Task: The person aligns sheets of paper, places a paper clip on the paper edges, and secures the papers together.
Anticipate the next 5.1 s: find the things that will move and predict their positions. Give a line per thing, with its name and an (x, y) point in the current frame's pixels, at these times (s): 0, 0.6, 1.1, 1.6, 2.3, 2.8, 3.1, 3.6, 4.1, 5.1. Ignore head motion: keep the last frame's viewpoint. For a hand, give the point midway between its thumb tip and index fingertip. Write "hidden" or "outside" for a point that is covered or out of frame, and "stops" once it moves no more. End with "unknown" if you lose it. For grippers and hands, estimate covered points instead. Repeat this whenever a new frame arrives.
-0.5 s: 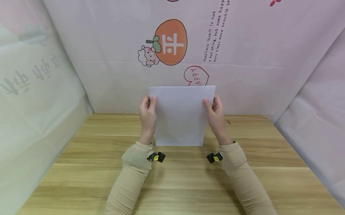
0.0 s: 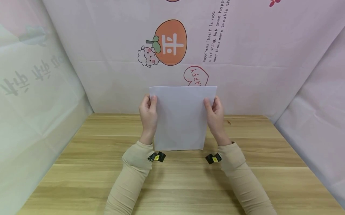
left hand: (160, 97) (159, 99) (157, 95) (156, 92) (155, 91) (156, 92) (156, 93) (156, 93) (156, 94) (156, 96)
right hand: (210, 97) (210, 97) (210, 96) (211, 95) (212, 95) (211, 96) (211, 98) (212, 101) (214, 104) (214, 111)

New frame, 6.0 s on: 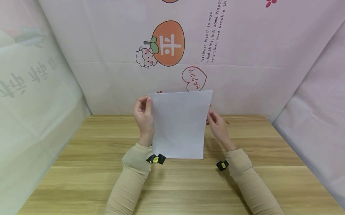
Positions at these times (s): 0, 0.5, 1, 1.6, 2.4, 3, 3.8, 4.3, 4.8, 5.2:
right hand: (209, 115) (209, 118) (209, 119) (209, 119) (214, 120) (217, 120) (223, 125) (227, 122) (228, 122) (230, 122)

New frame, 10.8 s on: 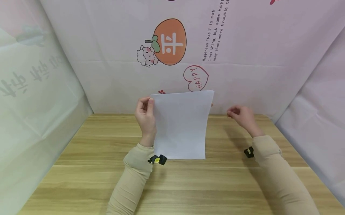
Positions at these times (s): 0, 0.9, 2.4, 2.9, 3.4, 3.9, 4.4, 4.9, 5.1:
stack of white paper sheets: (181, 125) (182, 126) (185, 129) (188, 133) (190, 134) (191, 135) stops
red paper clip: (228, 116) (224, 110) (222, 99) (222, 95) (218, 95) (212, 94) (205, 94) (200, 95) (197, 96)
left hand: (156, 99) (157, 99) (163, 100) (166, 102) (168, 102) (169, 103) stops
right hand: (231, 112) (228, 107) (227, 95) (227, 92) (223, 90) (217, 89) (210, 90) (204, 90) (201, 92)

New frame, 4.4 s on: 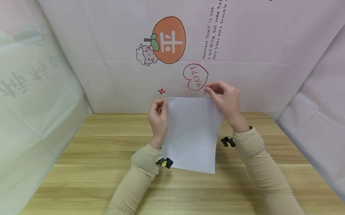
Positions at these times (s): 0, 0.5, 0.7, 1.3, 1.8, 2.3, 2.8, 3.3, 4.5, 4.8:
red paper clip: (205, 93) (199, 93) (196, 94) (190, 95) (185, 95) (182, 96) (180, 96) (180, 97) stops
right hand: (210, 88) (204, 89) (201, 90) (194, 91) (189, 91) (186, 92) (184, 93) (184, 94) (183, 96) (183, 96)

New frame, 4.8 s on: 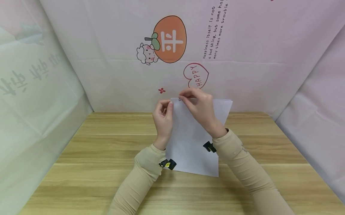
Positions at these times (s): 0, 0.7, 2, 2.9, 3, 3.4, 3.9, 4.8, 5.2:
red paper clip: (180, 99) (180, 98) (179, 100) (179, 101) (179, 101) (179, 102) (175, 100) (171, 99) (171, 99)
left hand: (176, 102) (176, 102) (175, 102) (175, 103) (175, 103) (175, 103) (172, 102) (168, 101) (168, 101)
right hand: (184, 95) (184, 96) (184, 98) (184, 99) (184, 99) (183, 99) (191, 97) (209, 96) (215, 95)

